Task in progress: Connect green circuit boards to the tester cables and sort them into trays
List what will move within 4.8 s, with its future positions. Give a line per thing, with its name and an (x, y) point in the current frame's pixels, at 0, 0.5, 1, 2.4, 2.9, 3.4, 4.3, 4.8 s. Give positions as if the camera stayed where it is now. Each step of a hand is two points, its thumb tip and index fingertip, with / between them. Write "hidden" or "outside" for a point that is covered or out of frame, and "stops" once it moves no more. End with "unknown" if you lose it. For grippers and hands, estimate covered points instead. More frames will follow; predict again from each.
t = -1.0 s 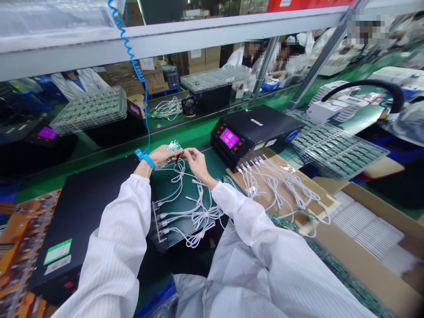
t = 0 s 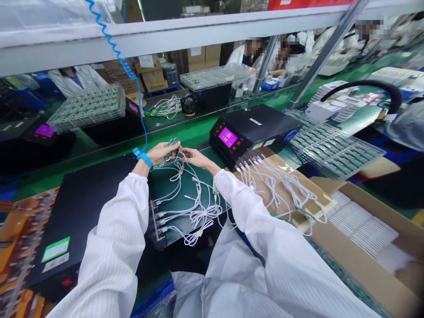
green circuit board: (175, 153) (165, 161) (162, 163) hidden hidden hidden hidden hidden
green circuit board: (172, 143) (149, 137) (160, 146) (190, 165) (191, 164) (192, 164) (190, 157) (195, 161)
green circuit board: (169, 146) (147, 136) (158, 143) (185, 155) (185, 153) (186, 154) (185, 151) (191, 159)
white tester cable: (180, 171) (177, 175) (182, 180) stops
white tester cable: (199, 196) (199, 196) (199, 196) (200, 198) (200, 197) (201, 197) (201, 199) (206, 201)
left hand: (185, 145)/(180, 151) (153, 125)/(155, 135) (165, 139)/(163, 142) (197, 164)/(190, 160) (197, 165)/(189, 160) (197, 165)/(189, 160) (197, 162)/(191, 157) (196, 170)/(197, 163)
right hand: (179, 159)/(177, 153) (175, 162)/(171, 163) (188, 173)/(186, 169) (197, 178)/(195, 181) (198, 176)/(195, 179) (200, 176)/(197, 178) (197, 173)/(193, 174) (204, 179)/(200, 175)

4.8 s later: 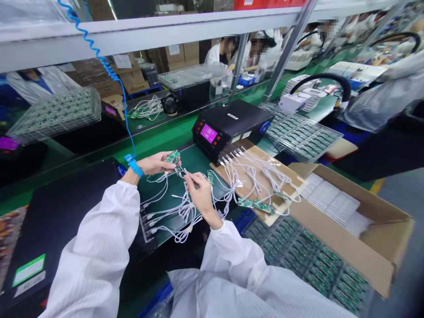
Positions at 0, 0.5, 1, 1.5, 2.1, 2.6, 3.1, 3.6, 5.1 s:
green circuit board: (175, 159) (177, 164) (178, 164) (178, 164) (178, 162) (177, 164) (159, 175) (156, 164) (148, 173)
green circuit board: (171, 158) (173, 166) (173, 166) (173, 166) (173, 164) (172, 166) (163, 181) (162, 194) (171, 198)
white tester cable: (186, 196) (186, 199) (186, 202) (185, 201) (185, 200) (185, 202) (180, 171) (177, 167) (180, 170)
white tester cable: (184, 209) (184, 209) (184, 209) (184, 209) (184, 209) (184, 209) (184, 209) (184, 209) (194, 214)
left hand: (177, 168)/(179, 162) (178, 176)/(183, 170) (179, 175)/(183, 170) (180, 174)/(184, 168) (182, 172)/(183, 169) (181, 173)/(182, 169) (173, 175)/(172, 178) (170, 160)/(163, 163) (175, 190)/(166, 191)
right hand: (186, 176)/(182, 173) (183, 180)/(180, 175) (183, 178)/(180, 178) (184, 176)/(182, 177) (184, 174)/(181, 173) (183, 174)/(178, 175) (170, 185)/(168, 178) (169, 187)/(169, 185) (190, 206)/(187, 204)

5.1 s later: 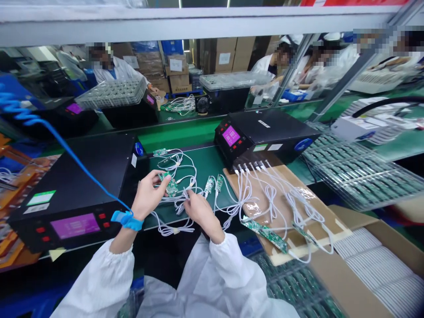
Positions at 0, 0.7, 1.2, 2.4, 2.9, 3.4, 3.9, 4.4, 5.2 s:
green circuit board: (169, 184) (172, 181) (174, 184) (172, 199) (175, 200) (176, 197) (172, 201) (166, 198) (172, 187)
white tester cable: (180, 202) (177, 202) (175, 204) (164, 218) (164, 219) (167, 218) (168, 218) (168, 214) hidden
left hand: (174, 176)/(168, 176) (172, 174)/(165, 172) (174, 180)/(169, 176) (163, 199)/(162, 204) (169, 201)/(165, 206) (174, 200)/(169, 202) (166, 204)/(163, 205) (151, 207)/(148, 207) (136, 231)/(124, 217)
right hand: (188, 201)/(185, 199) (186, 199)/(183, 202) (187, 200)/(182, 204) (174, 204)/(169, 201) (178, 206)/(173, 204) (178, 203)/(176, 200) (178, 201)/(173, 196) (164, 200)/(159, 194) (166, 186)/(169, 183)

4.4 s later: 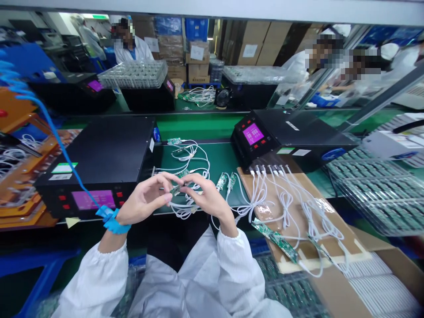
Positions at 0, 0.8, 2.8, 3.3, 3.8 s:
green circuit board: (177, 187) (181, 177) (177, 178) stops
white tester cable: (187, 203) hidden (193, 196) stops
left hand: (172, 194)/(168, 193) (151, 214)/(140, 198) unknown
right hand: (181, 188)/(177, 182) (179, 175)/(181, 173) (196, 216)/(204, 209) (198, 214)/(205, 204) (201, 215)/(209, 208)

